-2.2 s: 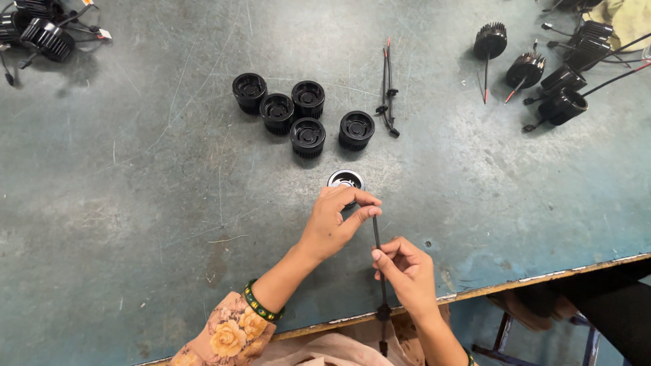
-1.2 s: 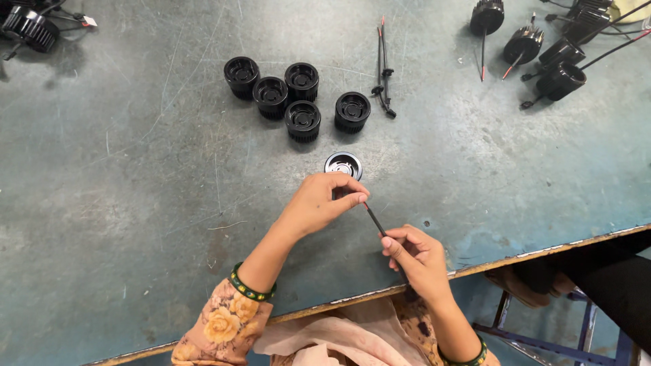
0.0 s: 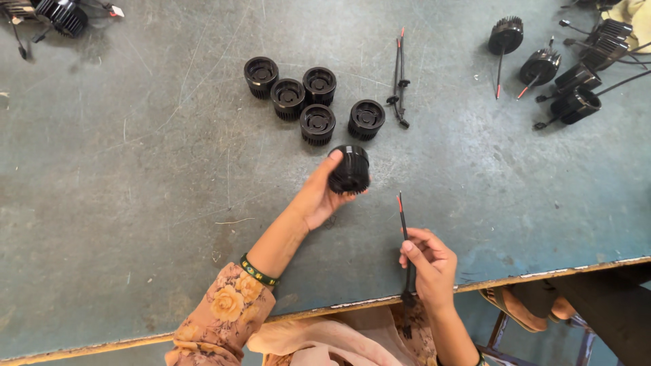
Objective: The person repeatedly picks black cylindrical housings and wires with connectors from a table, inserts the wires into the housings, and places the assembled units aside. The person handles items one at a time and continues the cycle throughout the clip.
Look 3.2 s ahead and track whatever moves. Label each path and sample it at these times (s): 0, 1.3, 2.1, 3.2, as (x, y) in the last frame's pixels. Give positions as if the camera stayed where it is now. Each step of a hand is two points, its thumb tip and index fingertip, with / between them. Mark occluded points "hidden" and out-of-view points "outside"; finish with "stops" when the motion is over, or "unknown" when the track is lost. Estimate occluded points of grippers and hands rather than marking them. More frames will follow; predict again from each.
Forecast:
black finned cylindrical housing: (349, 170) (348, 184) (348, 184) (343, 188)
black cable with red tip and connector: (408, 254) (397, 259) (403, 278) (429, 277)
left hand: (341, 157)/(360, 160) (353, 198)/(362, 176) (369, 250)/(372, 242) (351, 227)/(356, 164)
right hand: (407, 246)/(403, 236) (396, 239)/(387, 241) (395, 254)/(384, 264) (427, 264)/(422, 256)

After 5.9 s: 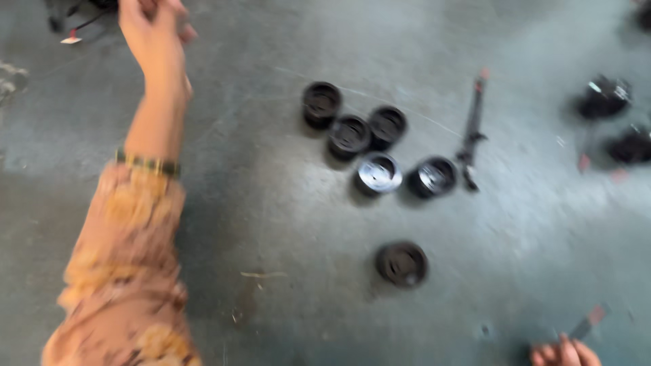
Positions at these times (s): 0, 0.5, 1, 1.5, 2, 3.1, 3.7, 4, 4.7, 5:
black finned cylindrical housing: (402, 264) (378, 214) (360, 209) (367, 227) (365, 234) (358, 246) (376, 295) (391, 304) (370, 269) (366, 268)
black cable with red tip and connector: (580, 331) (499, 335) (418, 352) (412, 355) (411, 361) outside outside outside outside (385, 364)
left hand: outside (398, 278)/(398, 222) (360, 225)/(394, 237) (374, 258)/(398, 242) (380, 282)/(400, 244) (388, 308)/(401, 251) outside/(430, 322) outside/(440, 327) (375, 289)/(390, 266) (370, 283)/(380, 266)
right hand: (577, 326)/(575, 325) (509, 321)/(504, 312) (421, 345)/(412, 331) (411, 337)/(401, 326) (409, 339)/(401, 326) (401, 347)/(397, 333) (398, 344)/(395, 332) (409, 345)/(409, 322) (389, 344)/(388, 354) (383, 337)/(379, 341)

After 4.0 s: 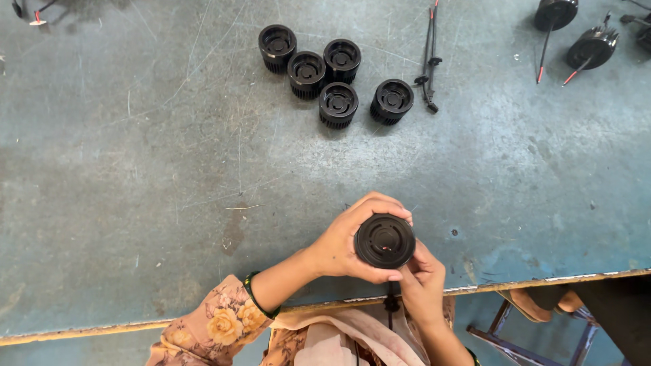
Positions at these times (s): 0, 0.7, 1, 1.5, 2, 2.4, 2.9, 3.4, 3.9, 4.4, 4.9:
black finned cylindrical housing: (384, 242) (363, 215) (359, 216) (360, 217) (377, 249) (384, 224) (377, 246) (380, 248) (380, 248) (348, 209) (362, 207)
black cable with red tip and connector: (392, 289) (375, 274) (370, 269) (371, 266) (374, 295) (366, 275) (367, 288) (355, 290) (419, 228) (360, 175) (385, 176)
left hand: (396, 277)/(403, 215) (349, 200)/(365, 187) (344, 198)/(356, 189) (356, 210)/(359, 190) (388, 271)/(377, 225) (401, 246)/(380, 191) (399, 265)/(396, 212) (398, 280)/(395, 224) (397, 274)/(398, 233) (368, 200)/(371, 188) (382, 232)/(374, 181)
right hand: (393, 257)/(392, 239) (371, 251)/(371, 261) (365, 247)/(363, 252) (367, 251)/(363, 255) (386, 268)/(379, 262) (404, 242)/(400, 231) (390, 252)/(386, 245) (411, 241)/(408, 241) (474, 190)/(477, 193) (448, 222)/(464, 183) (443, 250)/(431, 232)

